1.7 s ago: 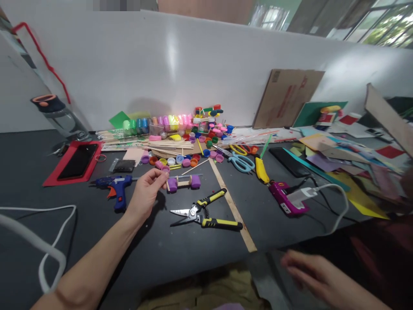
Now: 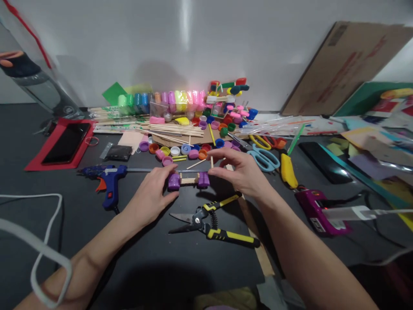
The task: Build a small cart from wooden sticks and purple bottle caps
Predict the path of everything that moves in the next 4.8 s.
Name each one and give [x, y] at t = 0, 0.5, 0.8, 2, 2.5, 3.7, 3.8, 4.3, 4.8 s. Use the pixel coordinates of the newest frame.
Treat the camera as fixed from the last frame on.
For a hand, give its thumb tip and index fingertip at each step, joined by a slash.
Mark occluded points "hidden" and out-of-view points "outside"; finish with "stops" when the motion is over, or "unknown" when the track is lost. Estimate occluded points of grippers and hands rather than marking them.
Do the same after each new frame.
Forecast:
short wooden stick: [212, 162] [218, 163] [211, 172] [210, 164] [203, 179] [235, 143] [235, 142] [224, 149] [222, 148]
stick cart with purple bottle cap wheels: [188, 180] [183, 174] [171, 163] [169, 175] [165, 173] [191, 181] stops
left hand: [176, 189]/[177, 167] [170, 182]/[175, 163] [163, 173]/[159, 152] [163, 161]/[154, 158] [163, 168]/[153, 153] [157, 153]/[160, 150] [172, 149]/[170, 146] unknown
right hand: [206, 170]/[206, 156] [211, 172]/[209, 152] [205, 183]/[199, 167] [211, 155]/[209, 163] [198, 186]/[194, 176] [232, 138]/[229, 135] [231, 139]/[229, 135] [220, 149]/[219, 144] [218, 150]/[217, 144]

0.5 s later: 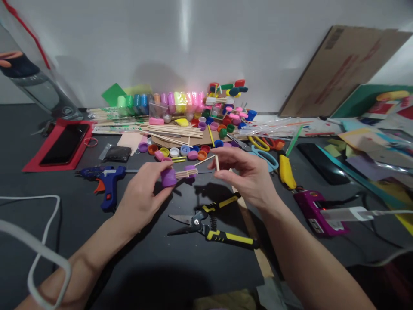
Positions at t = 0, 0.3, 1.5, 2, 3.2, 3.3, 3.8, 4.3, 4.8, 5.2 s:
short wooden stick: [217, 164] [210, 173] [209, 165] [202, 180] [233, 144] [233, 143] [223, 150] [221, 149] stops
stick cart with purple bottle cap wheels: [182, 175] [170, 164] [167, 176] [163, 174] [190, 182] stops
small stick model with yellow and white caps: [220, 101] [220, 101] [220, 101] [220, 101] [220, 101] [220, 101] [220, 101] [222, 101] [229, 93] [230, 95]
left hand: [169, 183]/[174, 164] [162, 175]/[158, 153] [162, 162]/[153, 159] [162, 169]/[152, 154] [156, 154]/[159, 151] [171, 150]/[169, 147] unknown
right hand: [210, 173]/[208, 153] [204, 184]/[198, 168] [210, 156]/[208, 164] [197, 187]/[193, 177] [231, 139]/[228, 136] [230, 140]/[228, 136] [219, 150]/[218, 145] [217, 151]/[216, 145] [214, 153]/[214, 146] [213, 153]/[213, 146]

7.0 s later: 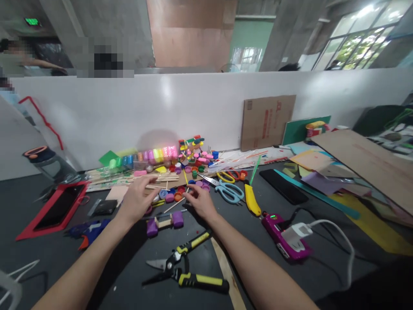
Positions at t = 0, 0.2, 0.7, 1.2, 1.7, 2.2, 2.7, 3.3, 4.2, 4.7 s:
short wooden stick: [187, 190] [188, 188] [174, 204] [156, 231] [157, 231] [157, 231] [154, 232] [137, 218] [133, 219] [131, 220]
stick cart with purple bottle cap wheels: [165, 224] [166, 222] [166, 224] [160, 234] [161, 234] [160, 234] [163, 233] stops
left hand: [159, 186]/[157, 179] [153, 225]/[150, 202] [156, 234]/[156, 223] [157, 239]/[157, 223] [155, 243]/[154, 219] [156, 243]/[153, 219] [147, 230]/[150, 232] [137, 217]/[138, 209] [132, 211]/[134, 213] [132, 212]/[133, 215]
right hand: [183, 191]/[184, 186] [183, 191]/[184, 185] [168, 211]/[166, 197] [148, 244]/[144, 222] [148, 243]/[146, 222] [149, 243]/[146, 222] [146, 246]/[140, 222] [183, 195]/[181, 196] [186, 200]/[184, 202] [186, 200]/[184, 201]

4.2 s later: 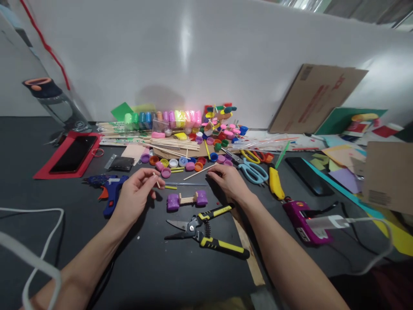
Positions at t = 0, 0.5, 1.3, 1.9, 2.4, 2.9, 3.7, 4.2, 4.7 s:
left hand: [160, 174]/[159, 176] [159, 174]/[158, 177] [160, 177]/[160, 180] [163, 175]/[160, 174] [145, 163]/[141, 158] [128, 147]/[124, 142] [130, 134]/[127, 133] unknown
right hand: [209, 173]/[206, 175] [209, 173]/[206, 174] [211, 171]/[212, 164] [215, 167]/[213, 169] [215, 168]/[212, 169] stops

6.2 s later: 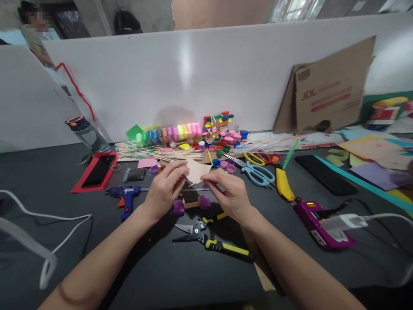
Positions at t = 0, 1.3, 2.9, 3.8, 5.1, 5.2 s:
yellow and black snips: [205, 232] [210, 232] [225, 190] [226, 195] stops
peach paper sheet: [196, 171] [154, 171] [159, 172] [174, 181] [198, 210] [198, 219]
left hand: [185, 176]/[193, 173] [152, 184]/[156, 181] [141, 178]/[147, 176] [168, 196]/[164, 181] [179, 243]/[186, 241] [184, 255]/[188, 256]
right hand: [206, 181]/[200, 182] [236, 249]/[216, 219] [227, 196]/[230, 185] [176, 189]/[169, 175] [212, 241]/[201, 236] [214, 255]/[205, 250]

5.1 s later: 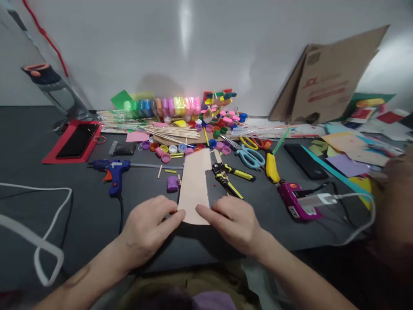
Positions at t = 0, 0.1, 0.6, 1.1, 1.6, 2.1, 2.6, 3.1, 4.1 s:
peach paper sheet: [196, 186] [194, 195] [195, 196] [195, 194] [195, 192] [194, 179] stops
left hand: [176, 215]/[183, 213] [180, 226]/[183, 227] [185, 239]/[184, 242] [182, 230]/[177, 240] [183, 220]/[179, 228] [185, 210]/[183, 215] [187, 210]/[183, 216] [186, 209]/[182, 216] [183, 221]/[188, 215]
right hand: [210, 214]/[198, 209] [209, 225]/[200, 222] [201, 239]/[200, 241] [200, 231]/[204, 235] [199, 221]/[202, 226] [199, 209]/[202, 213] stops

